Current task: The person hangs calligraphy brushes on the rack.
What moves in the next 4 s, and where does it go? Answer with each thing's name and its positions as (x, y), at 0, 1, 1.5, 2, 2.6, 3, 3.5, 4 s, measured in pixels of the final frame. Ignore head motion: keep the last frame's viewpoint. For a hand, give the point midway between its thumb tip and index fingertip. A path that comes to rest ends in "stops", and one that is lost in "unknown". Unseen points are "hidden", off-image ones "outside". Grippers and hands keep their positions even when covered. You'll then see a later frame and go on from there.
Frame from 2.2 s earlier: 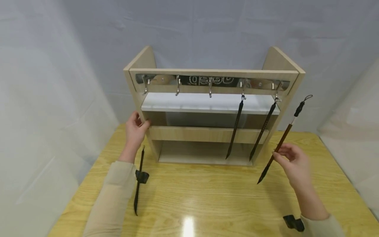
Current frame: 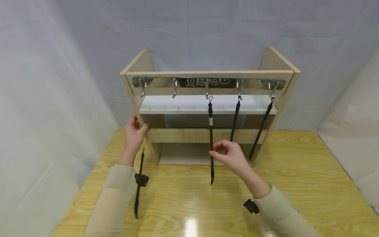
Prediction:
brown calligraphy brush with white label: (211, 142) (208, 140) (208, 139) (206, 135) (207, 133) (207, 132) (207, 133) hidden
right hand: (205, 150) (202, 149) (203, 148) (201, 144) (201, 139) stops

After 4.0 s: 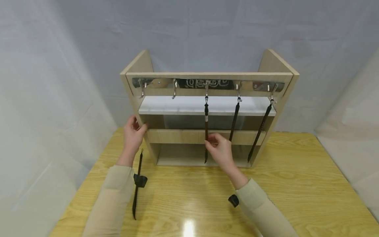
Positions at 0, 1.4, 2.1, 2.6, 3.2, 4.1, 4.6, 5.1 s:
left hand: (142, 119) (142, 119) (142, 118) (142, 119) (142, 118) (142, 119) (140, 123) (127, 139)

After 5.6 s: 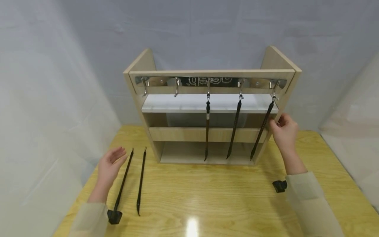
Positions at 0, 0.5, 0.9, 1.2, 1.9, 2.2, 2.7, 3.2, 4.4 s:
dark calligraphy brush: (123, 182) (123, 182) (123, 182) (123, 182) (123, 182) (124, 181) (124, 181) (124, 177) (139, 144)
left hand: (122, 150) (117, 160) (116, 166) (116, 171) (121, 174) (122, 176) (123, 176) (123, 171) (137, 143)

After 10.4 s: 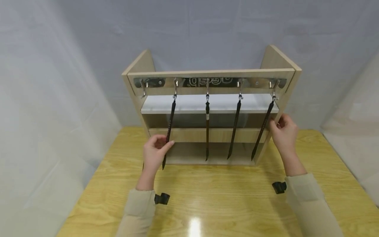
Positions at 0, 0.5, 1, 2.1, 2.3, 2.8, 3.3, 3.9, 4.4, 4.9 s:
dark calligraphy brush: (169, 134) (175, 132) (179, 132) stops
left hand: (167, 139) (173, 136) (178, 136) (178, 140) (178, 140) (178, 140) (178, 141) (169, 148) (153, 159) (139, 165)

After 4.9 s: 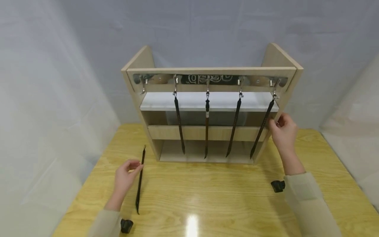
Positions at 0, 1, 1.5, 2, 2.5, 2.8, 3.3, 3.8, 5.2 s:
dark calligraphy brush: (140, 180) (140, 180) (140, 180) (141, 180) (140, 180) (139, 179) (139, 173) (134, 164) (142, 145)
left hand: (138, 162) (138, 173) (137, 178) (138, 178) (137, 178) (136, 176) (135, 173) (132, 163) (142, 151)

